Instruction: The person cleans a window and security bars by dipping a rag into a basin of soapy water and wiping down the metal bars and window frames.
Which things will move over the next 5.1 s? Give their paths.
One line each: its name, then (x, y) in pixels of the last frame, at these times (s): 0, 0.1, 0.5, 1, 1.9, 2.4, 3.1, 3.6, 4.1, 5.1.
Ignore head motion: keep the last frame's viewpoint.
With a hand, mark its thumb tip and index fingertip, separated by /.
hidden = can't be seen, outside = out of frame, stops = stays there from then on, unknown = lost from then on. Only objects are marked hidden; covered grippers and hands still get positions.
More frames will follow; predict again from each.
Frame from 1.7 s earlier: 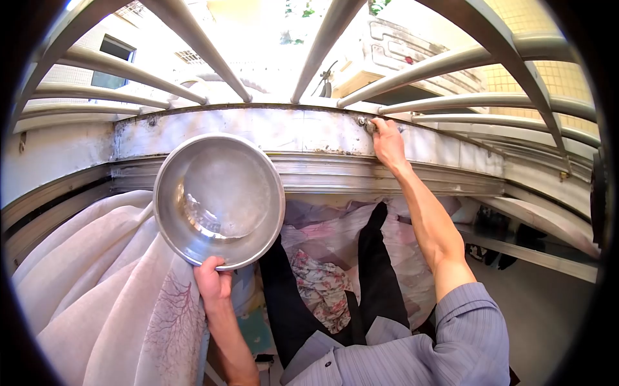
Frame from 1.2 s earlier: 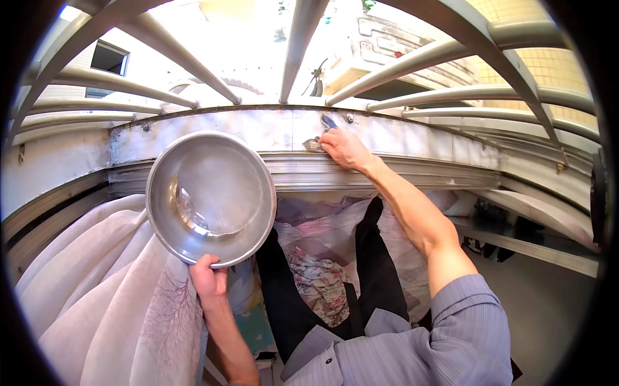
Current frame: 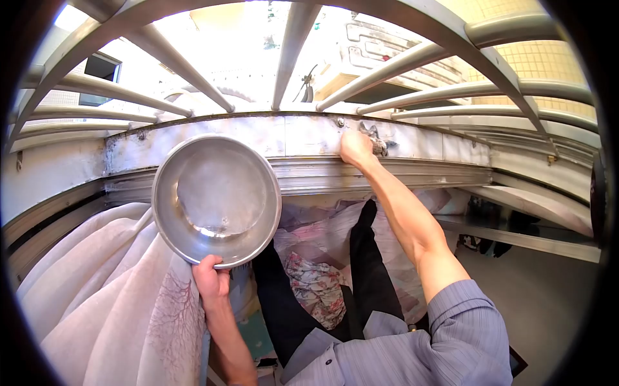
round metal basin: (217, 201) (217, 200) (221, 204) (221, 205) (226, 199) (251, 194) (263, 189) (280, 180) stops
gray-blue rag: (374, 141) (374, 141) (374, 141) (374, 139) (368, 130) (354, 126) (348, 136) (278, 166) (274, 176) (269, 181)
left hand: (218, 258)/(209, 238) (219, 258)/(211, 238) (223, 259)/(214, 238) (223, 260)/(212, 239) (232, 257)/(222, 238) (249, 254)/(240, 233) (259, 244)/(250, 223) (273, 234)/(264, 211) stops
right hand: (347, 145)/(349, 146) (345, 144)/(345, 145) (310, 149)/(312, 147) (367, 143)/(373, 129) (375, 130)/(370, 128) (349, 130)/(351, 127) (357, 138)/(352, 126) (294, 168)/(287, 155) (291, 161)/(287, 156) (279, 183)/(270, 158)

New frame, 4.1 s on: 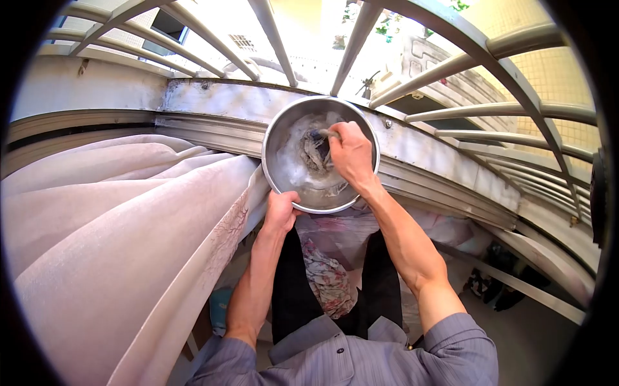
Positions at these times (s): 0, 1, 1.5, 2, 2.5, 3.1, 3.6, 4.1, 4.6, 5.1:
gray-blue rag: (317, 148) (311, 152) (321, 137) (321, 149) (317, 147) (321, 145) (322, 150) (324, 146) (328, 147) (337, 147)
right hand: (336, 136)/(334, 131) (320, 155)/(319, 130) (325, 144)/(321, 137) (315, 146)/(314, 135) (318, 144)/(315, 136) (319, 136)/(324, 133) (325, 142)/(320, 134) (321, 153)/(319, 144) (333, 153)/(323, 146) (341, 151)/(331, 144)

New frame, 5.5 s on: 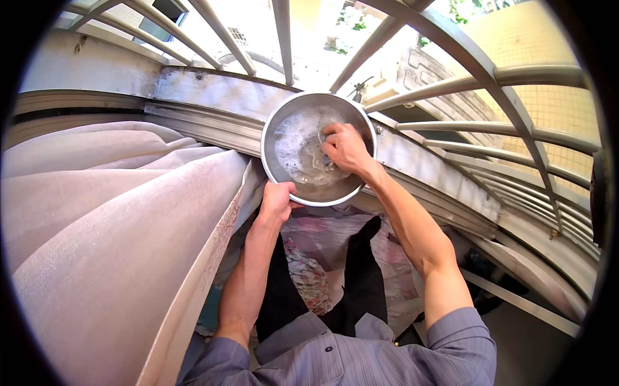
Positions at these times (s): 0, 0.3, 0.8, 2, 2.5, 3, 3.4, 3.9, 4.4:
gray-blue rag: (324, 151) (320, 147) (322, 144) (317, 149) (325, 143) (321, 143) (335, 142) (329, 145) (322, 140)
right hand: (326, 142)/(324, 139) (320, 149)/(318, 142) (327, 150)/(318, 137) (313, 140)/(316, 138) (324, 143)/(320, 135) (322, 142)/(313, 130) (336, 147)/(326, 137) (331, 151)/(322, 146) (326, 145)/(321, 130)

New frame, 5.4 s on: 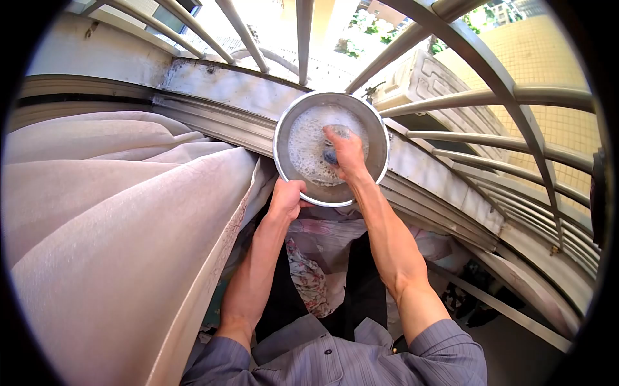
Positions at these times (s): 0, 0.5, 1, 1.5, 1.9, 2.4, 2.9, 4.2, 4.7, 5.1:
gray-blue rag: (334, 146) (336, 143) (335, 137) (330, 147) (329, 150) (332, 137) (330, 155) (327, 155) (334, 156) (347, 159)
right hand: (327, 130)/(326, 129) (338, 118)/(332, 127) (344, 123)/(334, 129) (329, 135)/(328, 122) (330, 124)/(326, 129) (343, 121)/(336, 119) (346, 133)/(337, 131) (318, 138)/(318, 143) (327, 153)/(333, 136) (343, 157)/(351, 136)

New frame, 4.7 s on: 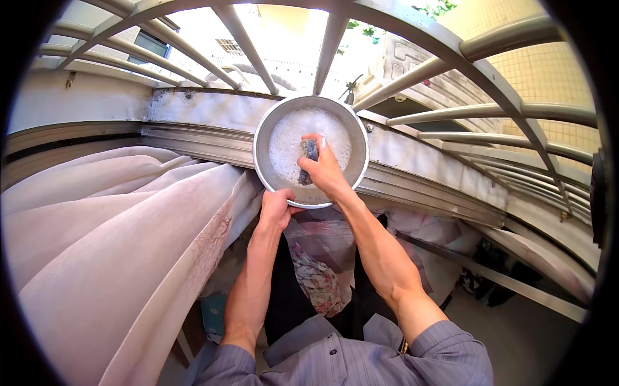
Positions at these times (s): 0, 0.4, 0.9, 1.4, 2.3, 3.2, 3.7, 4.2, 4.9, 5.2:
round metal basin: (311, 152) (312, 152) (337, 182) (388, 187) (396, 204) (376, 211) (409, 211) (416, 224) (413, 212) (406, 210)
gray-blue rag: (309, 158) (320, 159) (373, 183) hidden hidden hidden hidden (565, 153) (568, 173) hidden
left hand: (293, 193)/(294, 179) (294, 195)/(295, 184) (312, 230)/(311, 213) (346, 235)/(344, 212) (355, 248)/(354, 224) (336, 259)/(333, 229) (366, 254)/(368, 229) (375, 262)/(378, 237) (371, 252)/(375, 228) (362, 254)/(363, 228)
right hand: (300, 157)/(305, 139) (314, 158)/(320, 136) (385, 168)/(369, 150) unknown

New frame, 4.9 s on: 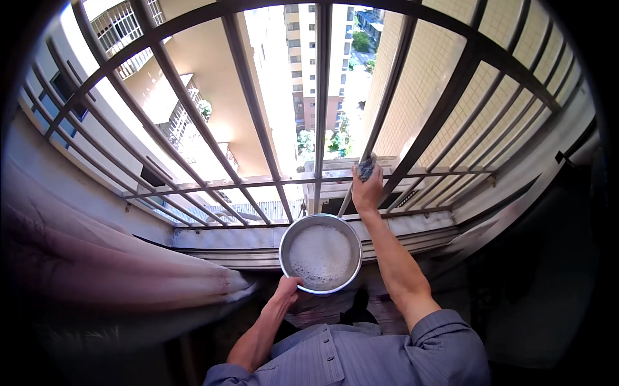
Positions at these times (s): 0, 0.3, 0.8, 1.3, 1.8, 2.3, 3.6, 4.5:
round metal basin: (320, 254) (311, 252) (293, 259) (290, 260) (286, 260) (280, 259) (209, 239) (186, 245)
gray-blue rag: (365, 171) (268, 66) (279, 162) (248, 85) (261, 180) (218, 137) (201, 171) (111, 105)
left hand: (303, 282)/(303, 270) (295, 282)/(294, 270) (281, 290)/(279, 277) (276, 292)/(275, 279) (274, 292)/(272, 278) (269, 291)/(267, 279) (198, 273)/(197, 263) (175, 274)/(175, 268)
right hand: (354, 166)/(369, 160) (237, 67)/(264, 64) (260, 161)/(269, 159) (238, 94)/(246, 98) (243, 176)/(255, 167) (203, 142)/(208, 139) (193, 179)/(197, 177) (96, 118)/(108, 105)

